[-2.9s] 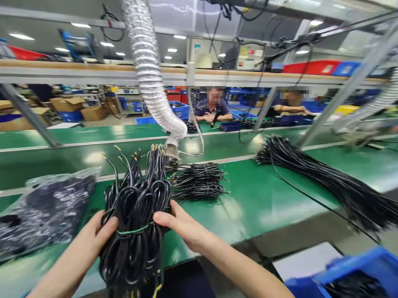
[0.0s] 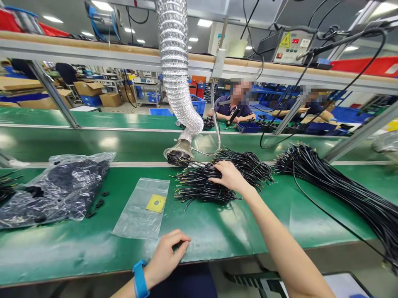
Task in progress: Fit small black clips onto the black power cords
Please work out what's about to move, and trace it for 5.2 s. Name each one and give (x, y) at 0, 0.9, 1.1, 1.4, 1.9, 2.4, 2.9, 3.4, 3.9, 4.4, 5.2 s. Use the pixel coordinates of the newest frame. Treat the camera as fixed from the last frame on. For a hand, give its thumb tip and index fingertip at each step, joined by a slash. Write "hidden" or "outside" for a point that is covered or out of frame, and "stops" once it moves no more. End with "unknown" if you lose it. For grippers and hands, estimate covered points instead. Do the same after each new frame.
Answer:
small bundle of black power cords: (208, 190) (209, 227) (212, 228) (214, 231) (215, 241) (215, 243) (212, 231) (215, 232) (217, 231) (213, 227) (213, 227)
small bundle of black power cords: (199, 177) (199, 177) (199, 177) (199, 177) (199, 177) (199, 177) (199, 177) (199, 177) (199, 177) (214, 199) (215, 195)
thin green twist tie: hidden (216, 225) (214, 225) (230, 222) (242, 225) (242, 209) (239, 172) (237, 137) hidden hidden hidden
left hand: (188, 240)/(192, 246) (206, 252)/(208, 210) (208, 253)/(209, 216) (205, 247)/(211, 216) (202, 250)/(218, 225) (201, 245)/(216, 235) (200, 243)/(211, 220) (204, 244)/(218, 218) (203, 240)/(219, 218) (220, 209)/(221, 188) (213, 204)/(213, 188)
right hand: (209, 177)/(210, 168) (217, 228)/(214, 222) (215, 222)/(216, 228) (234, 218)/(234, 230) (245, 218)/(245, 226) (243, 206)/(241, 211) (292, 235)/(293, 243) (241, 142)/(238, 143) (222, 167)/(220, 165) (219, 189)/(221, 187) (231, 195)/(225, 194)

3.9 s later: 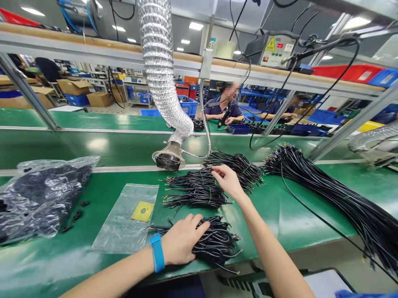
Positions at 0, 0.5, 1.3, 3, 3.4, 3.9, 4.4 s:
small bundle of black power cords: (199, 196) (206, 204) (206, 200) (200, 203) stops
handful of black power cords: hidden hidden (171, 292) hidden outside outside outside
handful of black power cords: hidden hidden (192, 290) hidden outside outside (208, 230)
left hand: (192, 251)/(209, 225) (210, 216)/(211, 194) (204, 210)/(203, 193) unknown
right hand: (212, 171)/(211, 169) (209, 194)/(211, 192) (221, 200)/(216, 199) unknown

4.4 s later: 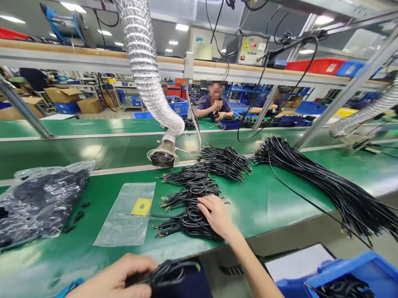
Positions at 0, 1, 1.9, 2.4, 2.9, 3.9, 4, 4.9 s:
small bundle of black power cords: (193, 195) (201, 190) (205, 188) (203, 194) stops
thin green twist tie: hidden (201, 189) (210, 182) (209, 186) (209, 191) (210, 193) (210, 193) (210, 187)
left hand: (150, 291)/(158, 277) (205, 197)/(198, 186) (207, 200)/(204, 179) (207, 201)/(203, 177) (207, 200)/(199, 191) stops
right hand: (197, 204)/(194, 201) (202, 185)/(204, 189) (208, 178)/(218, 182) (203, 187)/(206, 196) (206, 185)/(206, 189) (207, 187)/(204, 187) (207, 186)/(205, 188) (210, 181)/(208, 185)

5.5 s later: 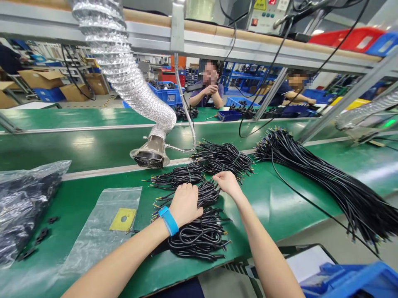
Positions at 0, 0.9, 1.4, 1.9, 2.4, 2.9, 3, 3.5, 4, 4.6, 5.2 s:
small bundle of black power cords: (199, 197) (201, 198) (191, 203) stops
small bundle of black power cords: (180, 175) (180, 175) (186, 175) (185, 179) (188, 176) (189, 175) (191, 175) (195, 175) (197, 171) (190, 157) (188, 159)
thin green twist tie: (213, 180) (223, 136) hidden hidden hidden hidden hidden hidden hidden hidden hidden
thin green twist tie: (189, 174) (189, 174) (189, 171) (190, 173) (190, 169) (194, 160) (196, 159) (198, 155) (212, 160) (202, 164) (198, 160)
left hand: (201, 207)/(196, 196) (205, 202)/(202, 187) (187, 188)/(186, 167) (186, 189)/(186, 173) (188, 188)/(187, 168) (188, 186)/(187, 170) (187, 185)/(187, 171) (187, 184)/(190, 169) (186, 182)/(187, 167) (196, 170)/(186, 155) (187, 165)/(188, 160)
right hand: (215, 175)/(215, 179) (223, 133)/(222, 135) (190, 169)/(191, 173) (192, 171)/(191, 176) (189, 166)/(193, 170) (192, 159)/(194, 161) (194, 155)/(198, 158) (199, 153)/(199, 155) (210, 159)/(211, 161) (195, 162)/(202, 167) (199, 158)/(204, 164)

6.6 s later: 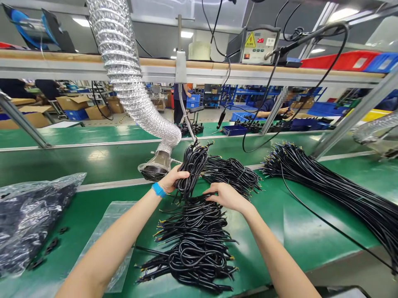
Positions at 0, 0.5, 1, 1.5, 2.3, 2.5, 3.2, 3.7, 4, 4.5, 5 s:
small bundle of black power cords: (196, 263) (196, 263) (196, 263) (196, 263) (190, 244) (187, 237) (184, 241) stops
small bundle of black power cords: (192, 169) (195, 188) (195, 191) (194, 189) (191, 185) stops
left hand: (190, 175)/(192, 170) (197, 199)/(198, 187) (199, 194)/(198, 184) (197, 194)/(195, 179) (184, 250)/(204, 240) (186, 240)/(204, 230) (128, 283)/(136, 268) (89, 287)/(97, 282) (77, 276)/(85, 274) (47, 247)/(57, 241) (49, 246)/(55, 243)
right hand: (204, 198)/(201, 196) (210, 196)/(215, 193) (204, 148)/(203, 138) (213, 288)/(214, 219) (203, 263)/(203, 228) (204, 247)/(202, 218) (192, 262)/(185, 249) (158, 257)/(157, 250) (147, 252)/(151, 249) (130, 251)/(135, 243) (127, 244)/(131, 240)

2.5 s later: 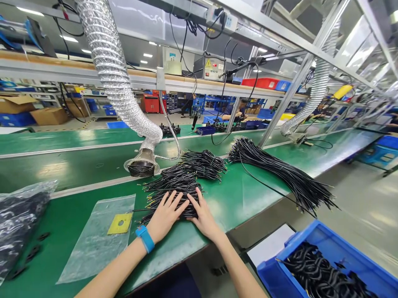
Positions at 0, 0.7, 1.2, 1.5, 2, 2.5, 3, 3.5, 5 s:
small black clip: hidden hidden hidden hidden hidden hidden (29, 237) (89, 210) (108, 212)
left hand: (176, 213)/(190, 201) (135, 246)/(141, 233) (99, 258)/(106, 253) (84, 255)/(91, 253) (34, 250)/(42, 245) (36, 248)/(41, 246) (26, 233)/(32, 229) (93, 204)/(96, 204) (105, 208)/(115, 204)
right hand: (191, 216)/(187, 193) (183, 223)/(178, 210) (156, 227)/(154, 224) (146, 225)/(149, 224) (131, 227)/(134, 222) (127, 225)/(128, 224) (125, 223)/(126, 224) (115, 213)/(117, 217) (114, 215)/(112, 220)

